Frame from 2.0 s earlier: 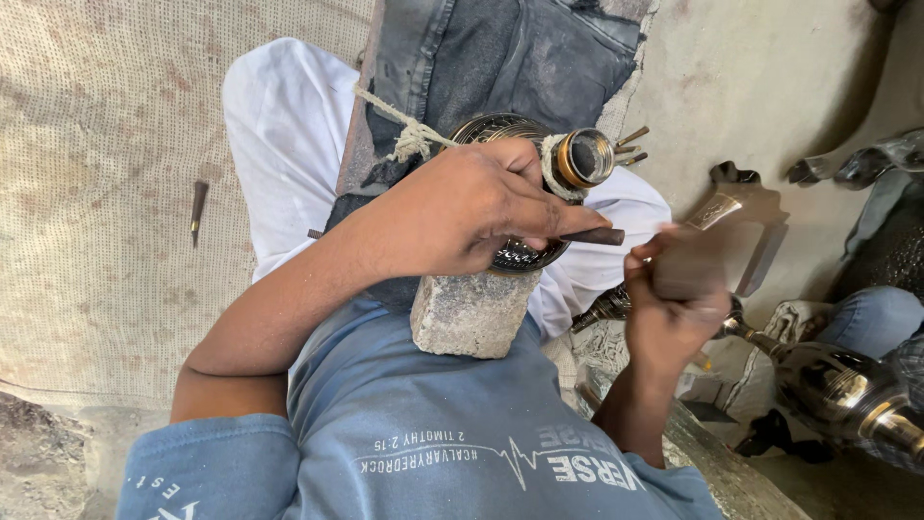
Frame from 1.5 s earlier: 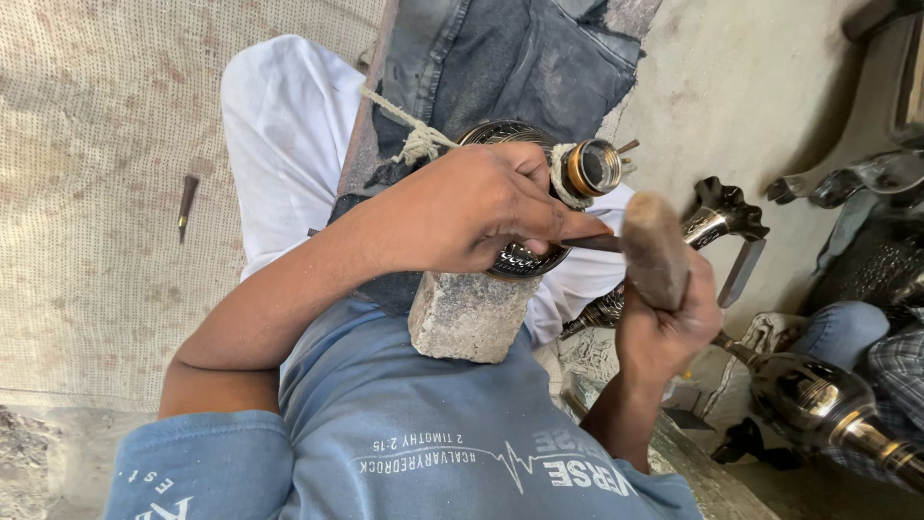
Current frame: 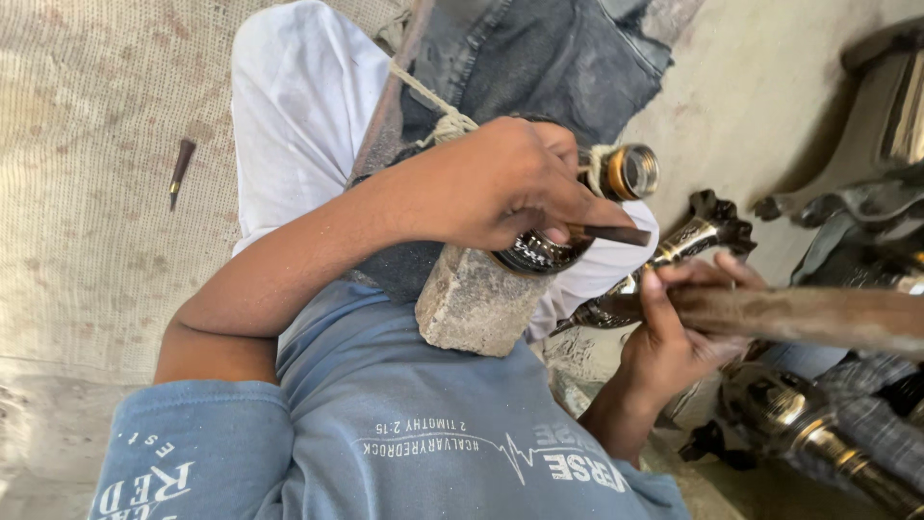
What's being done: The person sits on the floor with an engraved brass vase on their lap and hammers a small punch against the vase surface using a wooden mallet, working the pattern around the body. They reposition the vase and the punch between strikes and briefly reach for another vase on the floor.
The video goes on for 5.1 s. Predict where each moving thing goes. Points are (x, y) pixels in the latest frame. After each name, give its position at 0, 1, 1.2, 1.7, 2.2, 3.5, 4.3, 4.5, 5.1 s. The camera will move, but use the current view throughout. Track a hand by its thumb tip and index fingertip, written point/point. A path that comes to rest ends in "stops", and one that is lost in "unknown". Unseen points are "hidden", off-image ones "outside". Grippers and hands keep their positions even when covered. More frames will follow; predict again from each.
wooden mallet stick: (787, 316) (645, 261) (705, 230) (668, 250) (710, 233) (723, 208) (736, 250) (736, 220) (829, 230)
small metal punch with red band: (606, 231) (513, 214) (529, 235) (520, 245) (532, 238) (544, 239) (527, 233) (533, 233) (539, 232)
left hand: (565, 242)/(633, 224) (518, 250)/(511, 172) (526, 250)/(544, 205) (518, 251)/(539, 236) (531, 248)/(548, 211) (535, 251)/(560, 214) (519, 247)/(537, 201) (514, 248)/(546, 204) (505, 248)/(553, 209)
right hand: (644, 270)/(704, 256) (581, 278)/(601, 260) (612, 277)/(658, 251) (711, 281)/(707, 247) (716, 260)/(736, 221) (707, 254)/(704, 230) (776, 281)/(777, 239) (755, 268)/(769, 223) (764, 252)/(784, 201)

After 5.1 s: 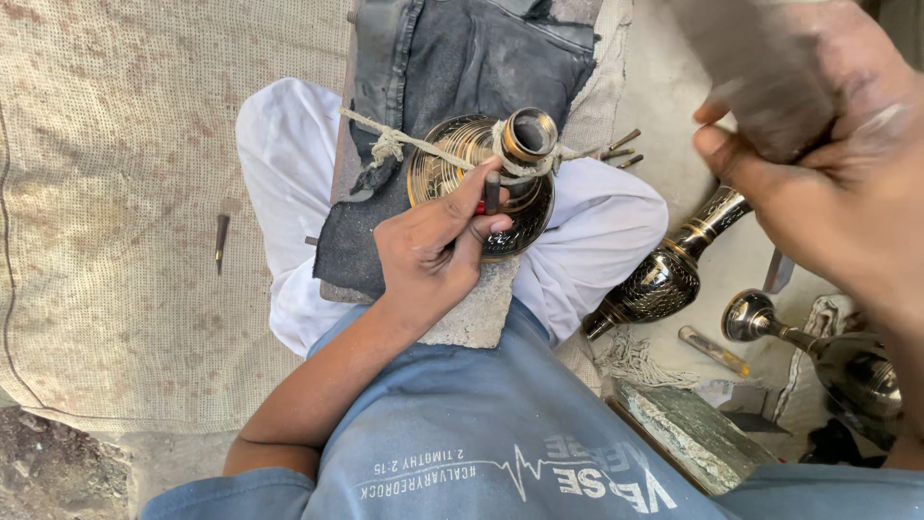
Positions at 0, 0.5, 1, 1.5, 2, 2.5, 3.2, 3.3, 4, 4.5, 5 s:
wooden mallet stick: (765, 87) (702, 99) (628, 155) (623, 135) (621, 129) (773, 25) (643, 84) (618, 126) (627, 107) (598, 130) (589, 110)
small metal punch with red band: (489, 194) (490, 191) (488, 198) (488, 190) (476, 193) (482, 181) (483, 179) (481, 180) (484, 177) (467, 191) (462, 177)
left hand: (466, 220)/(490, 163) (470, 216)/(490, 158) (465, 214)/(486, 157) (462, 216)/(491, 165) (460, 210)/(472, 183) (463, 206)/(481, 142) (455, 206)/(477, 156) (457, 205)/(478, 151) (456, 209)/(480, 156) (448, 204)/(461, 142) (451, 197)/(446, 128)
right hand: (711, 140)/(700, 71) (700, 159)/(669, 108) (675, 152)/(658, 123) (664, 163)/(653, 136) (681, 140)/(643, 100) (679, 112)/(681, 50) (694, 136)/(652, 101) (684, 136)/(648, 96) (662, 144)/(646, 118) (684, 116)/(635, 71) (661, 98)/(624, 62)

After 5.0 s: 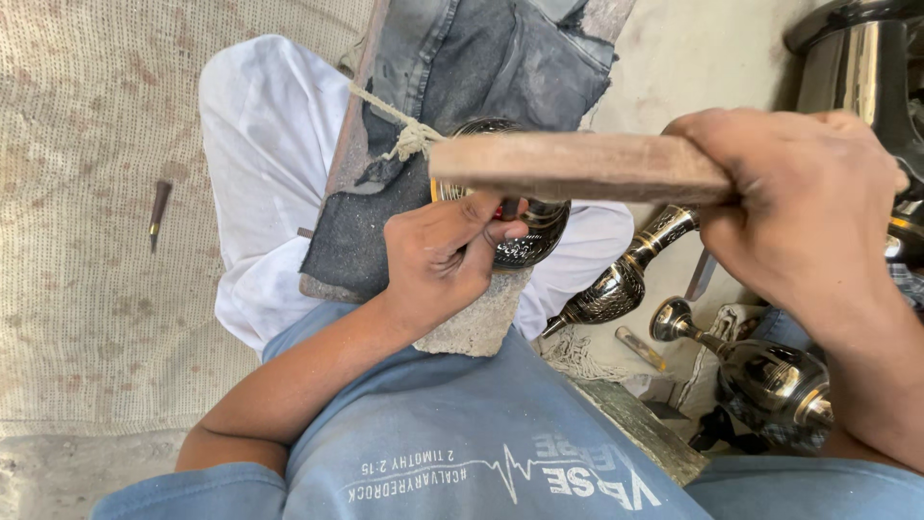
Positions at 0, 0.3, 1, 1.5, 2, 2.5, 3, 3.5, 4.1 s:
wooden mallet stick: (642, 169) (672, 140) (706, 97) (643, 142) (624, 124) (640, 98) (712, 77) (668, 222) (512, 315)
small metal punch with red band: (510, 208) (512, 199) (514, 197) (503, 194) (495, 183) (496, 179) (481, 186) (436, 202) (379, 155)
left hand: (487, 221)/(511, 165) (486, 222)/(512, 164) (485, 221)/(518, 163) (479, 209)/(502, 150) (491, 205)/(493, 141) (481, 207)/(490, 140) (481, 207)/(483, 149) (457, 223)/(435, 165) (398, 176)/(394, 105)
right hand: (707, 172)/(686, 137) (704, 174)/(689, 146) (699, 174)/(681, 130) (715, 149)/(665, 102) (716, 130)/(672, 93) (699, 146)/(669, 112) (700, 163)/(677, 117) (681, 235)/(665, 207) (546, 290)/(586, 266)

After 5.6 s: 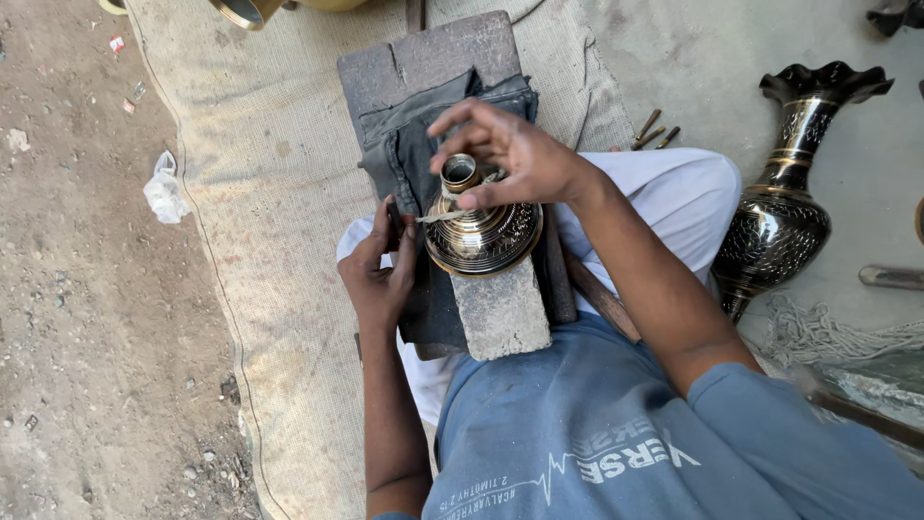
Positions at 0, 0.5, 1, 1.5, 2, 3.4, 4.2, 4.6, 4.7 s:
wooden mallet stick: (595, 292) (595, 292) (589, 256) (628, 268) (679, 138) (622, 76) (663, 28) (612, 114) (620, 82)
small metal punch with red band: (394, 221) (391, 223) (449, 198) (510, 169) (521, 167) (506, 167) (509, 172) stops
engraved brass vase with threaded neck: (479, 221) (480, 214) (500, 194) stops
left hand: (411, 225)/(390, 193) (408, 232)/(383, 199) (471, 223)/(446, 175) (515, 199)/(503, 133) (527, 196)/(522, 139) (516, 192)/(506, 137) (507, 198)/(511, 140) (500, 213)/(515, 150) (502, 211)/(520, 150)
right hand: (455, 208)/(431, 132) (481, 199)/(480, 112) (579, 274)/(595, 240) (610, 270)/(613, 269) (636, 226)/(640, 186) (618, 148)/(607, 103) (616, 133)/(615, 97) (621, 157)/(607, 129) (616, 151)/(611, 126)

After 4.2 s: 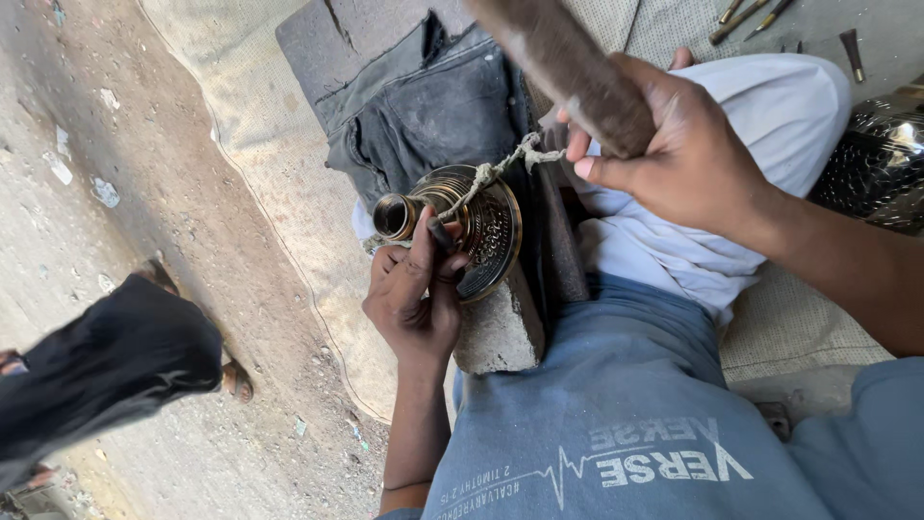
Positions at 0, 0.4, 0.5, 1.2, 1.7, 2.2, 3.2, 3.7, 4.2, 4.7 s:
wooden mallet stick: (585, 84) (550, 177) (555, 140) (553, 154) (589, 108) (561, 186) (579, 172) (628, 130) (680, 88) (632, 165)
small metal punch with red band: (442, 235) (451, 236) (451, 232) (455, 239) (450, 243) (449, 244) (445, 246) (444, 248) (438, 254) (437, 253)
left hand: (452, 253)/(432, 210) (449, 264)/(442, 215) (451, 263)/(446, 215) (445, 275)/(445, 224) (442, 277)/(438, 228) (440, 276)/(432, 234) (440, 275)/(426, 233) (433, 278)/(429, 234) (430, 284)/(423, 245) (432, 282)/(422, 244)
right hand: (576, 168)/(572, 121) (601, 177)/(577, 146) (588, 176)/(577, 148) (584, 193)/(573, 161) (583, 203)/(571, 166) (605, 208)/(574, 170) (589, 211)/(574, 173) (579, 218)/(578, 170) (581, 217)/(579, 177) (583, 218)/(563, 181)

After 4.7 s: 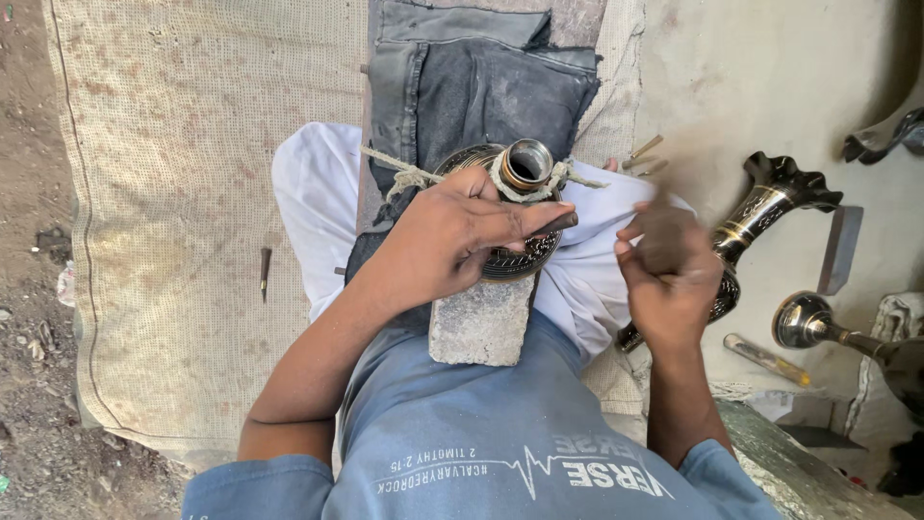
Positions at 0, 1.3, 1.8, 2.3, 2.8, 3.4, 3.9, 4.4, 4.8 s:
wooden mallet stick: (671, 224) (707, 208) (691, 210) (609, 237) (701, 334) (642, 394) (697, 357) (663, 307) (621, 299)
small metal punch with red band: (549, 225) (549, 219) (542, 215) (499, 224) (281, 259) (521, 274) (498, 266) (510, 288) (511, 289)
left hand: (497, 251)/(563, 210) (501, 247)/(564, 202) (490, 240)/(556, 204) (469, 239)/(505, 204) (308, 268)/(272, 218) (526, 309)/(536, 239) (497, 295)/(506, 245) (490, 296)/(525, 276) (491, 297)/(524, 286)
right hand: (626, 247)/(640, 214) (624, 245)/(661, 205) (622, 241)/(663, 200) (616, 284)/(636, 252) (652, 352)/(679, 345) (624, 372)/(635, 371) (649, 356)/(672, 336) (633, 331)/(666, 318) (655, 326)/(662, 312)

